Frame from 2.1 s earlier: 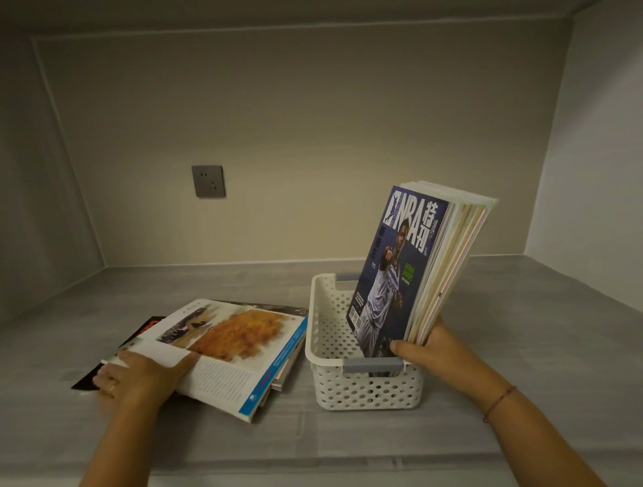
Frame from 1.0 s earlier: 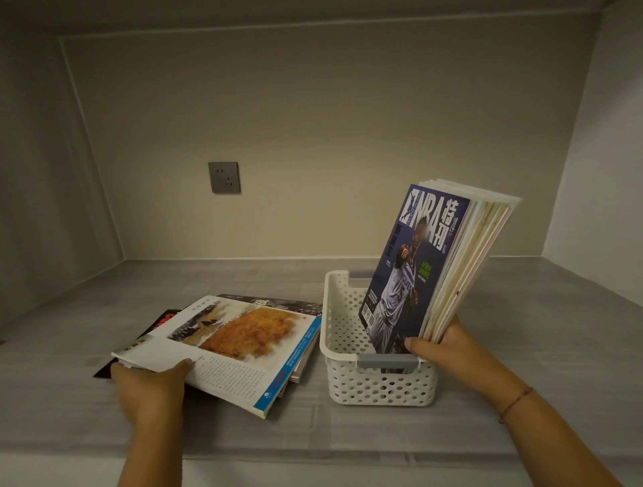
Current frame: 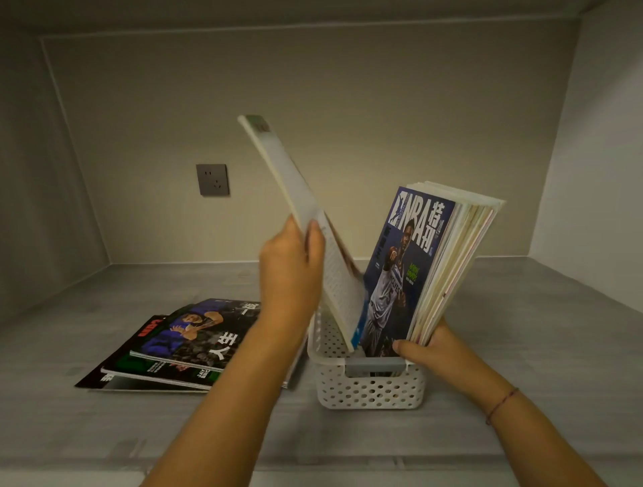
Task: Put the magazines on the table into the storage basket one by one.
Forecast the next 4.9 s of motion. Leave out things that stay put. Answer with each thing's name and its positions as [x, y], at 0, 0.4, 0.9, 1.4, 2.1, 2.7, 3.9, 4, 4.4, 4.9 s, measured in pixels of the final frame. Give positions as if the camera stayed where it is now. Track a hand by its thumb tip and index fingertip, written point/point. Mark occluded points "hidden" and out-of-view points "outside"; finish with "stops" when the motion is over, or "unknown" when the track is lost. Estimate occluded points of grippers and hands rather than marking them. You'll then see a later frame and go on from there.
bundle of magazines with navy NBA cover: [424, 276] [435, 276] [446, 271] [445, 271] [448, 270] stops
white magazine with red calligraphy and autumn photo: [316, 241] [391, 271] [400, 268] [402, 272] [402, 272] [402, 272] [402, 272] [402, 272] [402, 272] hidden
NBA magazine with dark and white-blue covers: [214, 334] [214, 334] [214, 334] [214, 334] [207, 359] [227, 334] [360, 236] [367, 250] [404, 274] [395, 271]
left hand: [313, 221]/[319, 241] [393, 287]/[386, 278] [406, 323]/[403, 283] [212, 334]/[145, 335] [172, 373]/[92, 388] [197, 330]/[196, 321] [354, 204]/[344, 196] [364, 230]/[353, 221] [409, 288]/[407, 278] [409, 329]/[397, 284]
right hand: [389, 347]/[395, 301] [387, 344]/[390, 292] [383, 343]/[384, 290] [387, 344]/[397, 294] [388, 343]/[396, 297] [388, 343]/[396, 297] [388, 343]/[398, 298] [387, 343]/[397, 296] [387, 343]/[387, 294] [380, 351]/[385, 286]

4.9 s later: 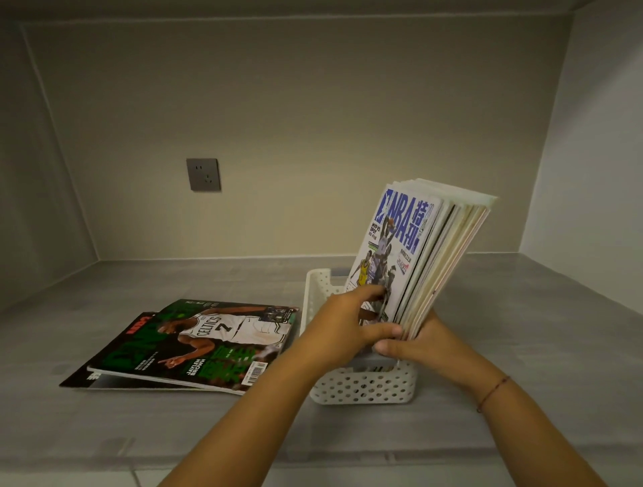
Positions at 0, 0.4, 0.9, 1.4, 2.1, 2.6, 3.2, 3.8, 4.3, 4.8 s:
green Celtics basketball magazine: [203, 340] [203, 340] [191, 356] [181, 358] [250, 234] [371, 266] [388, 267] [422, 206] stops
magazine with black MP3 advert: [97, 370] [97, 370] [97, 370] [97, 370] [97, 370] [97, 370] [97, 370] [169, 353] [169, 355] [204, 283]
left hand: [401, 325]/[389, 280] [223, 310]/[195, 308] [171, 362]/[89, 365] [148, 367]/[96, 391] [262, 218]/[259, 218] [371, 271]/[364, 264] [401, 319]/[392, 286] [168, 356]/[90, 369] [159, 369]/[72, 372] [186, 283]/[183, 276]
right hand: [373, 347]/[378, 282] [376, 341]/[384, 294] [377, 342]/[386, 294] [375, 341]/[386, 296] [376, 339]/[386, 294] [377, 341]/[385, 289] [377, 342]/[376, 292] [377, 342]/[386, 298] stops

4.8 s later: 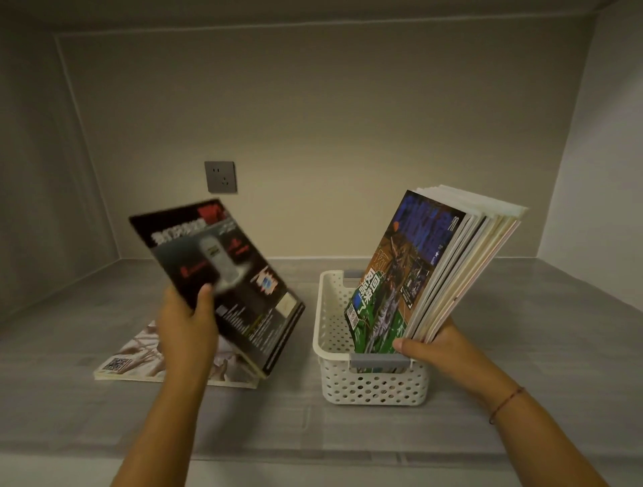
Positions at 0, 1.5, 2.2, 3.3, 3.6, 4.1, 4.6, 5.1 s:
magazine with black MP3 advert: [223, 281] [400, 282] [437, 226] stops
magazine showing woman surrounded by hands: [156, 356] [156, 356] [156, 356] [202, 373] [229, 348] [301, 205] [401, 272] [396, 280]
left hand: [205, 281]/[202, 275] [368, 300]/[374, 289] [165, 358]/[102, 357] [133, 362]/[129, 378] [179, 342]/[183, 339] [296, 187]/[297, 182] [411, 289]/[401, 275] [405, 324]/[401, 298]

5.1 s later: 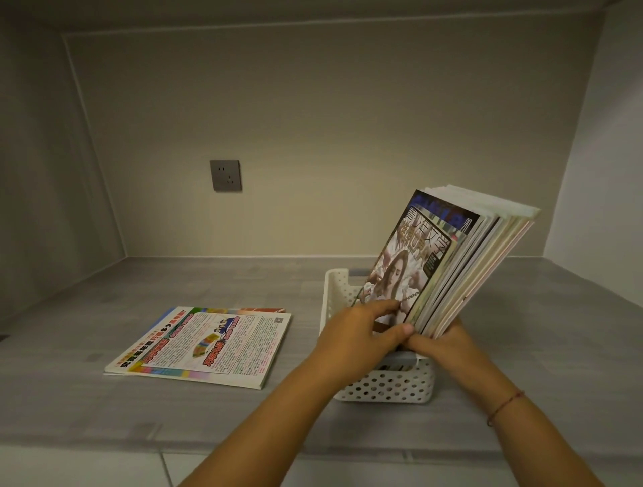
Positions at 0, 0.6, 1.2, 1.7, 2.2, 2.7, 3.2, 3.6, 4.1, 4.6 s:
white magazine with colorful adverts and red-blue cover: [207, 344] [207, 344] [199, 347] [204, 353] [235, 294] [375, 247] [401, 278] stops
left hand: [411, 322]/[407, 296] [174, 358]/[85, 373] [167, 352]/[139, 359] [187, 357]/[177, 359] [233, 263]/[224, 255] [371, 255]/[359, 251] [400, 341]/[396, 307] [381, 341]/[386, 308] [395, 338]/[397, 300] [226, 321]/[194, 314]
right hand: [393, 332]/[395, 294] [394, 334]/[398, 313] [397, 334]/[399, 315] [397, 335]/[398, 316] [396, 334]/[398, 312] [397, 336]/[399, 311] [398, 343]/[400, 292] [400, 335]/[401, 292] [401, 332]/[406, 285] [401, 330]/[404, 293]

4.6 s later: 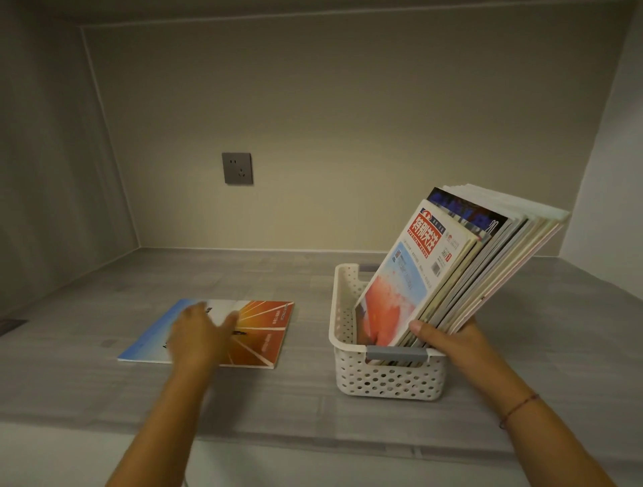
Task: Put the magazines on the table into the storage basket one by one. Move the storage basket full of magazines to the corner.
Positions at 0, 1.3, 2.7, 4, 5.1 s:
white perforated storage basket: [388, 343] [388, 343] [388, 343] [471, 334] outside
bundle of magazines with navy NBA cover: [500, 270] [504, 270] [503, 270] [592, 267] outside
green Celtics basketball magazine: [467, 208] [467, 208] [467, 208] [557, 208] outside
white magazine with colorful adverts and red-blue cover: [412, 276] [412, 276] [412, 276] [550, 254] outside
magazine with blue-orange back and pink cover: [221, 331] [247, 286] [411, 268] [483, 272] outside
left hand: [237, 312]/[206, 304] [206, 275]/[180, 266] [436, 295]/[416, 266] [434, 291]/[437, 282] outside/[618, 292]
right hand: [413, 326]/[417, 289] [414, 328]/[415, 291] [412, 328]/[415, 283] [507, 303]/[515, 275] outside

